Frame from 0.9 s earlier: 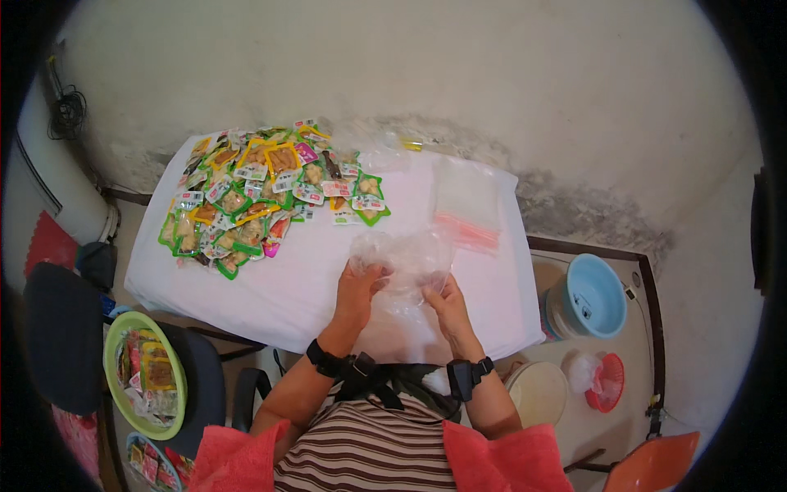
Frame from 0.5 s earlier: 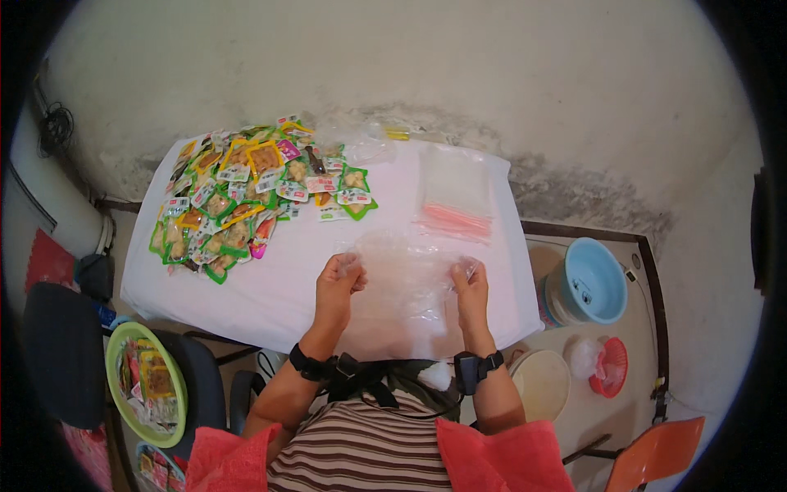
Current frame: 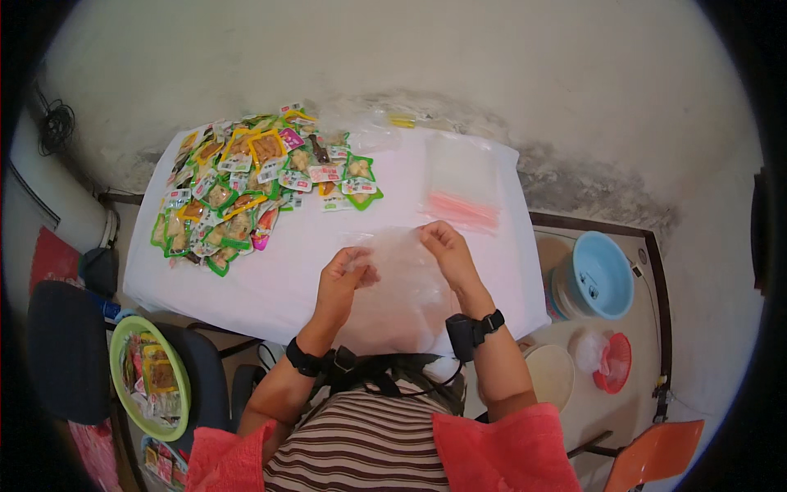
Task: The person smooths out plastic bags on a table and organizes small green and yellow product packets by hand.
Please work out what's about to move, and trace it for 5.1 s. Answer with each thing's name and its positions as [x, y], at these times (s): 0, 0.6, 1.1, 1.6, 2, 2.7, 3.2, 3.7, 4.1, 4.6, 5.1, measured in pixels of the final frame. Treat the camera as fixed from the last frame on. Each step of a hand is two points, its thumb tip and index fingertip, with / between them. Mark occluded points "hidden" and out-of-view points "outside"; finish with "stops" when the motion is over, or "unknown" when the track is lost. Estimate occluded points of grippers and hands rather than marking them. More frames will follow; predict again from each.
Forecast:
clear plastic bag: [391, 256] [366, 266] [368, 256] [385, 268] [387, 263] [390, 270] [392, 272] [396, 267] [396, 264] [394, 266] [408, 268]
left hand: [364, 260]/[370, 250] [324, 259]/[346, 246] [321, 264]/[336, 239] [337, 287]/[329, 269] [335, 246]/[331, 238] [341, 230]/[344, 236] [345, 234]/[342, 236] [349, 236]/[344, 236] [353, 236]/[349, 228] [381, 269]/[383, 242] [376, 295]/[380, 262]
right hand: [421, 232]/[420, 233] [409, 276]/[403, 262] [426, 257]/[401, 269] [434, 271]/[429, 269] [438, 276]/[433, 274] [446, 240]/[445, 252] [442, 244]/[448, 253] [446, 233]/[451, 243] [444, 240]/[451, 243] [443, 237]/[450, 242] [461, 272]/[469, 268]

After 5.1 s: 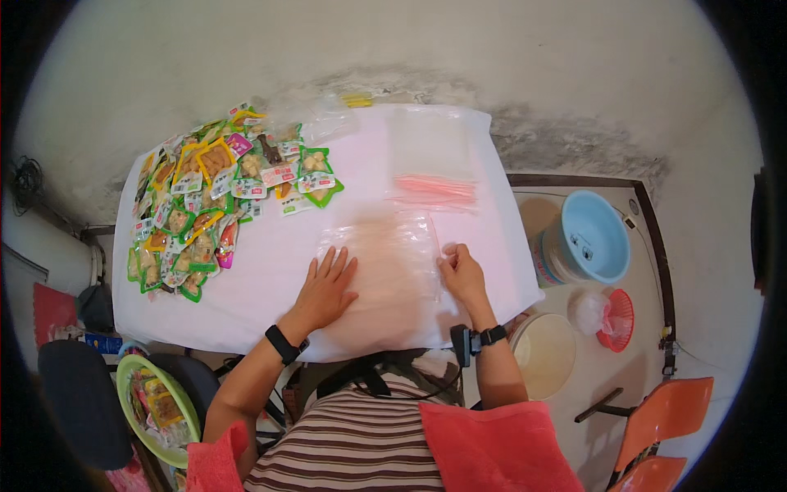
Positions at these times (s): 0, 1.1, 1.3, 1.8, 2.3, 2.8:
crumpled clear plastic bag: [314, 119] [314, 119] [314, 119] [314, 119] [314, 119] [287, 112]
left hand: [353, 293]/[352, 259] [374, 283]/[369, 245] [369, 275]/[364, 237] [355, 307]/[343, 265] [312, 170]/[304, 148] [256, 127]/[252, 116]
right hand: [440, 257]/[450, 251] [401, 257]/[399, 229] [390, 262]/[392, 231] [383, 267]/[391, 227] [390, 277]/[393, 242] [390, 284]/[393, 252]

